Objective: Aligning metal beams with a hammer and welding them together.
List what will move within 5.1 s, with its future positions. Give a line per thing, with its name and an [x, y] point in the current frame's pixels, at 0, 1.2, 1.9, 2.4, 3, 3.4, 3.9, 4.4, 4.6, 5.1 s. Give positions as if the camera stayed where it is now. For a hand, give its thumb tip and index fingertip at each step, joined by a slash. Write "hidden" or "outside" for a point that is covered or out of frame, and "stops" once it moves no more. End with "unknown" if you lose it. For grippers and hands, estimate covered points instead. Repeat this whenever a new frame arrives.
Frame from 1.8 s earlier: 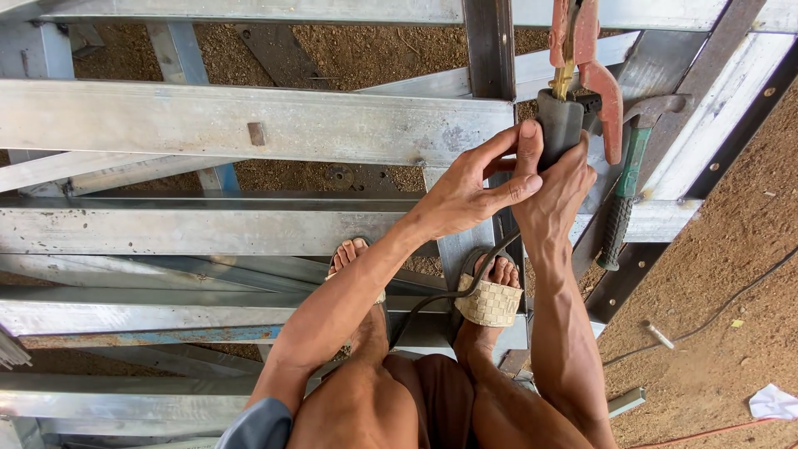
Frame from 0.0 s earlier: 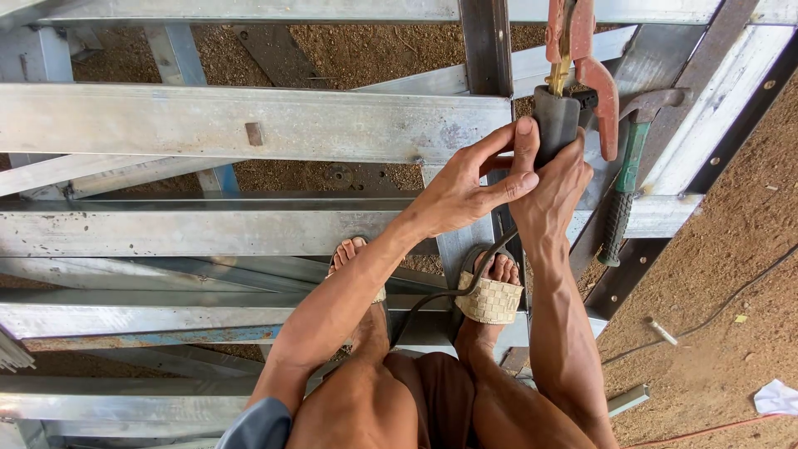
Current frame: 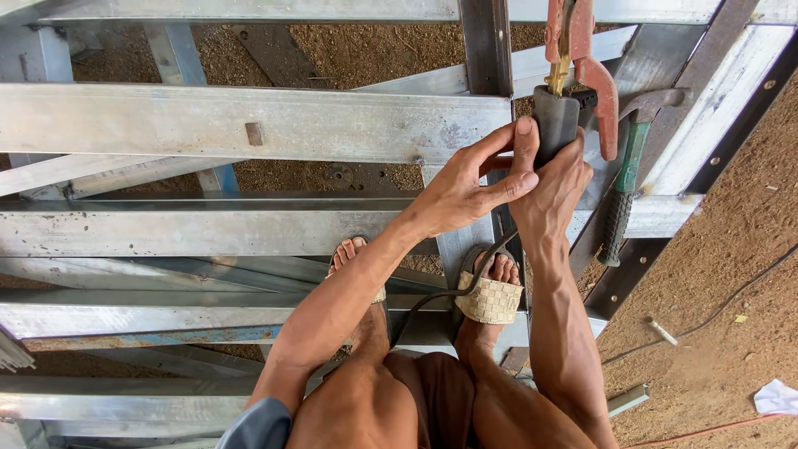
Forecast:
right hand: [513, 122]/[562, 123] [521, 127]/[565, 130] [517, 127]/[568, 128] [516, 126]/[565, 126] [507, 124]/[560, 126] [516, 124]/[563, 125] [524, 124]/[553, 139] [510, 127]/[558, 127] [522, 125]/[557, 137] [519, 128]/[571, 129]

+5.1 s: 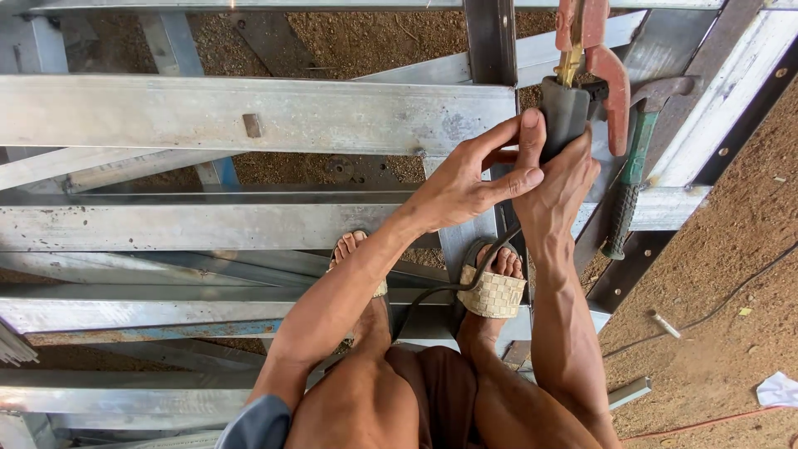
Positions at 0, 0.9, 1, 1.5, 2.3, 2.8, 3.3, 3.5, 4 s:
right hand: [524, 117]/[577, 118] [524, 116]/[575, 118] [526, 115]/[576, 117] [524, 113]/[555, 123] [516, 115]/[566, 117] [524, 117]/[567, 123] [523, 114]/[560, 125] [518, 117]/[565, 122] [518, 115]/[568, 118]

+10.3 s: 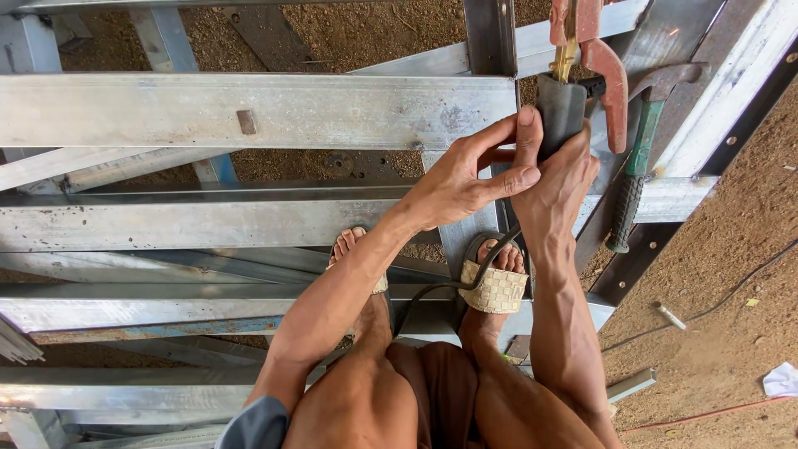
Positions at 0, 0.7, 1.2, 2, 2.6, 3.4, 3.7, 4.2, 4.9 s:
right hand: [518, 111]/[562, 116] [522, 113]/[562, 120] [519, 110]/[560, 124] [519, 109]/[557, 121] [520, 109]/[552, 127] [527, 107]/[548, 136] [520, 110]/[561, 118] stops

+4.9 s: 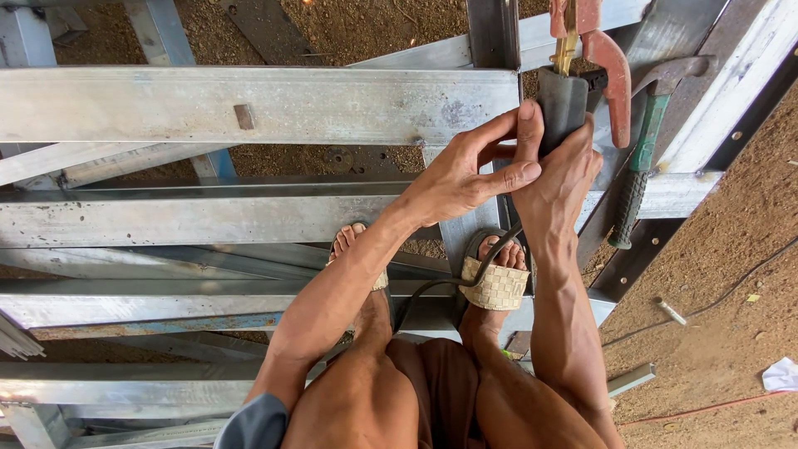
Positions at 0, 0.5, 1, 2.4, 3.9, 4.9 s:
right hand: [517, 105]/[561, 110] [526, 101]/[548, 130] [519, 107]/[571, 112] [521, 103]/[561, 118] stops

